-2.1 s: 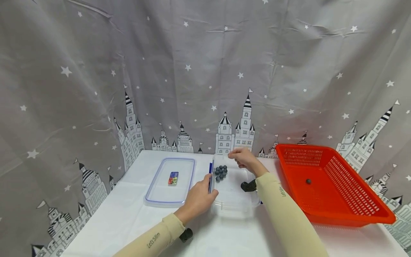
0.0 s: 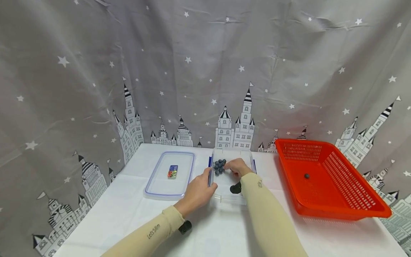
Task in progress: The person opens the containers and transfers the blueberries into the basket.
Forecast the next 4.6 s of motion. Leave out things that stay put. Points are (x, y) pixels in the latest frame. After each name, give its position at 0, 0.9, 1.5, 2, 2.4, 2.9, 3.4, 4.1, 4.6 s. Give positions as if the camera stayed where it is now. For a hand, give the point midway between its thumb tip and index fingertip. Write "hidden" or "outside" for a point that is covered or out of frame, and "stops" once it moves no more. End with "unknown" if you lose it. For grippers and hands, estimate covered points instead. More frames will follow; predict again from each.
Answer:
blueberry: hidden hidden (224, 166) (221, 158) (223, 150) (237, 145) (257, 141) (280, 144) (292, 150)
right hand: (218, 168) (218, 169) (218, 167) (213, 157) (217, 150) (230, 145) (249, 142) (272, 143) (284, 150)

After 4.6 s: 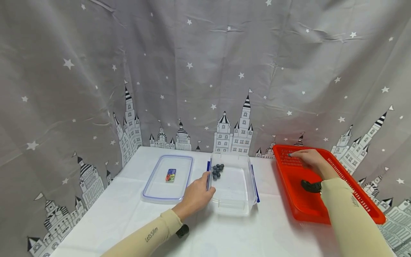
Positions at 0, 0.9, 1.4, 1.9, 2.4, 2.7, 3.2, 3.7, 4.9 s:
blueberry: (290, 155) (302, 173) (307, 183) (303, 183) (296, 183) (296, 183) (296, 183) hidden hidden
right hand: (282, 155) (298, 174) (305, 182) unknown

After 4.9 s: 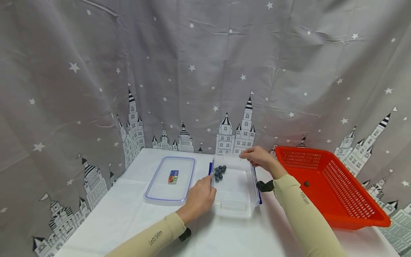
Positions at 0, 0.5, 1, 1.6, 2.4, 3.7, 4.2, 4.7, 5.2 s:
blueberry: hidden hidden hidden hidden hidden hidden hidden (221, 171) (230, 153)
right hand: (232, 157) (224, 160) (219, 163) (217, 166) (214, 175) (214, 177) (217, 176) (213, 169) (223, 154)

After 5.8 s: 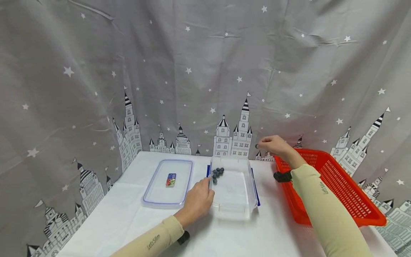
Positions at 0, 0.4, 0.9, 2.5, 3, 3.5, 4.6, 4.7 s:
blueberry: (256, 146) (276, 149) (287, 153) (309, 182) (310, 186) (312, 190) stops
right hand: (250, 147) (268, 150) (279, 154) (305, 182) unknown

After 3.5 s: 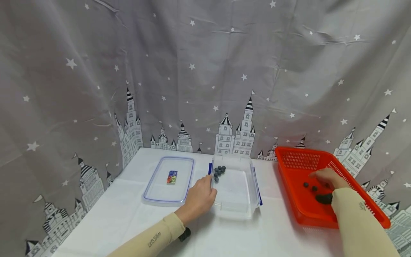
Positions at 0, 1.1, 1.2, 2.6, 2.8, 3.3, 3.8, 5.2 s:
right hand: (305, 177) (258, 152) (253, 152) (213, 165) (212, 168) (211, 174) (210, 176) (209, 179)

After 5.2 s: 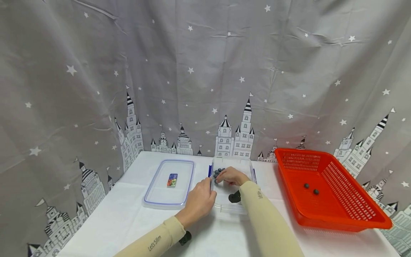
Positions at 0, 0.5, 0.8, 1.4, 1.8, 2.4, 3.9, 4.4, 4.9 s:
blueberry: hidden (219, 175) (221, 172) (236, 158) (248, 152) (274, 150) (316, 179) (315, 183) (315, 187)
right hand: (209, 181) (211, 175) (213, 170) (228, 158) (242, 152) (266, 151) (311, 180) unknown

